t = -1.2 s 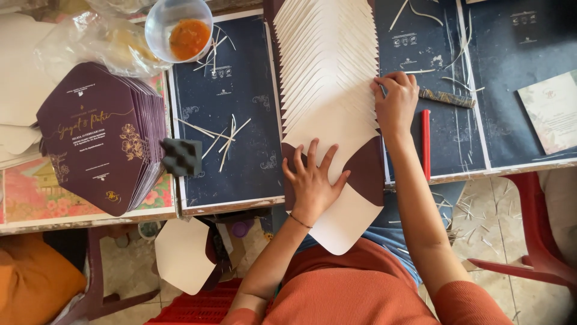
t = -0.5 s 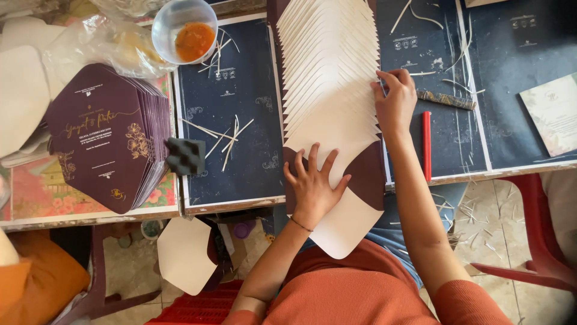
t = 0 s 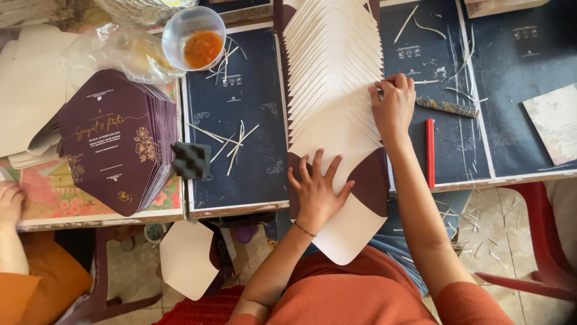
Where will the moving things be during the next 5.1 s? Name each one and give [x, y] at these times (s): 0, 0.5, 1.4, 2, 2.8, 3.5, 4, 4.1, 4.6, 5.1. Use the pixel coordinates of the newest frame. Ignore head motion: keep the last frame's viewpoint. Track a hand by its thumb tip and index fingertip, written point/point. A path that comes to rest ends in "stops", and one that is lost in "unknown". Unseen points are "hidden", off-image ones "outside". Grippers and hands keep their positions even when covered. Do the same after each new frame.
left hand: [352, 183]/[339, 158] [352, 183]/[339, 158] [352, 184]/[340, 159] [352, 187]/[340, 163] [353, 189]/[339, 158] [352, 190]/[337, 153] [351, 193]/[337, 157] [351, 194]/[337, 157] [351, 195]/[336, 159] [346, 189]/[334, 162]
right hand: [370, 90]/[377, 88] [368, 87]/[381, 82] [371, 77]/[378, 73] [372, 71]/[378, 71] [369, 66]/[378, 63] [371, 59]/[378, 58] [366, 65]/[368, 53] [368, 63]/[370, 52] [364, 56]/[370, 43] [371, 47]/[370, 43]

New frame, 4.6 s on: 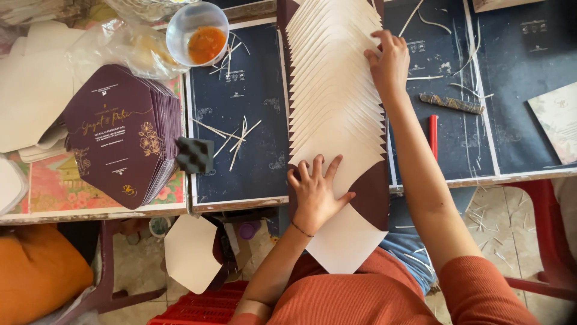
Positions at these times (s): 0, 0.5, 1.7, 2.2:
left hand: [354, 192]/[339, 156] [350, 186]/[338, 159] [335, 174]/[344, 95] [334, 174]/[345, 96]
right hand: [369, 52]/[376, 39] [376, 44]/[375, 40] [381, 40]/[380, 35] [380, 42]/[381, 41]

